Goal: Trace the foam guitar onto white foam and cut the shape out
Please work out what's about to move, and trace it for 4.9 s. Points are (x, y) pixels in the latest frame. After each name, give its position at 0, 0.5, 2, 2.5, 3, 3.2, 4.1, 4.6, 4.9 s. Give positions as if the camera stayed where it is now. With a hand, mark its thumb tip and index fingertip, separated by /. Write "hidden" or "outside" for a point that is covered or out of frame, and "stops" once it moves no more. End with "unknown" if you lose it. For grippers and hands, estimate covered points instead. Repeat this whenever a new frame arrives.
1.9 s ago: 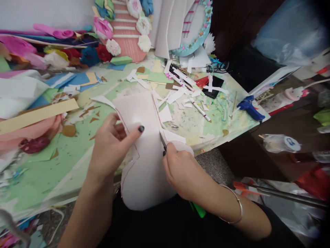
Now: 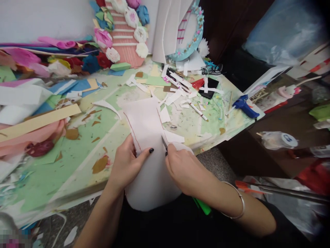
white foam guitar cutout: (152, 161) (150, 160) (161, 157) (154, 153) (157, 158) (157, 160) (157, 162) (154, 162) (154, 164)
green and black utility knife: (167, 149) (166, 147) (188, 163) (215, 173) (197, 135) (187, 140) (176, 142) (175, 141) (170, 145)
left hand: (152, 147)/(145, 138) (151, 149)/(145, 137) (160, 143)/(155, 136) (147, 137)/(144, 127) (143, 128)/(152, 109) (145, 131)/(153, 110) (143, 136)/(151, 111) stops
right hand: (177, 166)/(172, 167) (173, 160)/(170, 161) (196, 178)/(188, 177) (208, 165)/(205, 171) (206, 133)/(187, 138) (189, 132)/(186, 145) (174, 129)/(174, 143) (175, 128)/(174, 142) (171, 131)/(179, 145)

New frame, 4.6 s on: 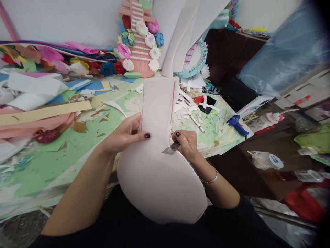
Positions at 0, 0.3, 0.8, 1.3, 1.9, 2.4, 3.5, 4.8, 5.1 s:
white foam guitar cutout: (157, 158) (157, 160) (158, 160) (157, 158) (155, 158) (152, 158) (149, 154) (152, 156) (156, 156)
green and black utility knife: (176, 144) (172, 146) (172, 146) (172, 145) (179, 138) (179, 127) (191, 114) (185, 119) (188, 110)
left hand: (151, 134)/(158, 118) (153, 135)/(159, 117) (150, 136)/(157, 117) (151, 135)/(158, 117) (148, 135)/(156, 120) (145, 131)/(146, 121) (145, 129)/(145, 119) (148, 129)/(147, 118) (143, 129)/(143, 118)
right hand: (178, 133)/(174, 145) (174, 134)/(179, 147) (173, 135)/(180, 146) (172, 133)/(177, 146) (181, 128)/(174, 140) (165, 132)/(164, 134) (177, 112)/(179, 109) (173, 122)/(174, 124) (169, 110)/(168, 113)

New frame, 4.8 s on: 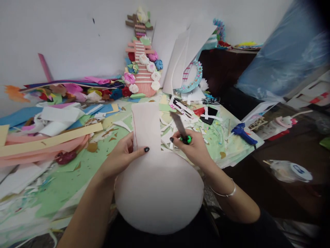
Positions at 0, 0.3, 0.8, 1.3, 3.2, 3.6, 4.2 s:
white foam guitar cutout: (155, 174) (158, 174) (159, 172) (158, 171) (114, 186) (110, 129) (124, 113)
green and black utility knife: (184, 135) (184, 128) (174, 125) (183, 119) (186, 123) (199, 127) (185, 153)
left hand: (150, 148)/(149, 137) (146, 149)/(146, 137) (151, 147)/(151, 136) (155, 150)/(156, 139) unknown
right hand: (173, 139)/(174, 141) (167, 130)/(167, 131) (163, 130)/(165, 132) (170, 118)/(174, 118) (173, 120)/(174, 118) (185, 124)/(190, 121) (170, 147)/(176, 149)

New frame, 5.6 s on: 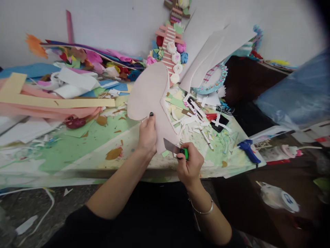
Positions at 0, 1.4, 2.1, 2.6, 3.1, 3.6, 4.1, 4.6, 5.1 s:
white foam guitar cutout: (154, 103) (155, 103) (160, 102) (159, 100) (159, 98) (162, 101) (164, 101) (165, 102) (162, 100)
left hand: (154, 113)/(160, 115) (157, 113)/(163, 121) (163, 115)/(165, 125) unknown
right hand: (177, 153)/(179, 152) (176, 158)/(178, 156) (177, 161)/(178, 160) (176, 159)/(178, 157) (176, 159)/(179, 160) (177, 161)/(178, 158) (175, 157)/(179, 156) (175, 156)/(175, 155) (172, 157)/(172, 155)

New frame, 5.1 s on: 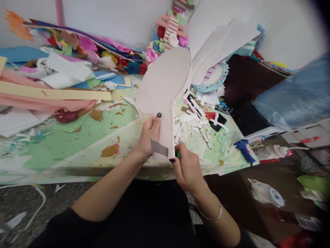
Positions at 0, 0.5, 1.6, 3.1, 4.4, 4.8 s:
white foam guitar cutout: (163, 95) (162, 104) (164, 103) (162, 104) (169, 103) (168, 102)
green and black utility knife: (177, 154) (176, 152) (177, 149) (181, 151) (174, 143) (182, 148)
left hand: (164, 112)/(164, 124) (161, 115)/(163, 126) (162, 117)/(166, 126) (161, 120)/(166, 125) (166, 124)/(169, 134) (165, 122)/(165, 135)

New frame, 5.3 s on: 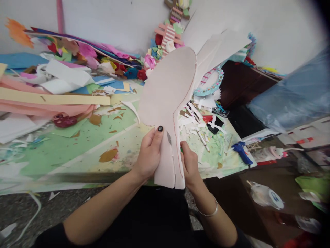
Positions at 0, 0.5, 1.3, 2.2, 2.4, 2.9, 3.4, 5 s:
white foam guitar cutout: (166, 107) (167, 108) (172, 115) (174, 119) (174, 120) (174, 124) (177, 120) (173, 128)
left hand: (164, 126)/(167, 136) (162, 124)/(166, 130) (174, 122)/(170, 140) (170, 128)/(172, 140) (171, 129)/(172, 143) (170, 133)/(174, 145) (173, 132)/(177, 145) (171, 131)/(170, 148)
right hand: (177, 152)/(176, 153) (178, 153)/(177, 153) (176, 152)/(175, 151) (178, 150)/(176, 150) (180, 150)/(177, 150) (181, 150)/(179, 151) (182, 151)/(180, 151) (183, 149)/(180, 147)

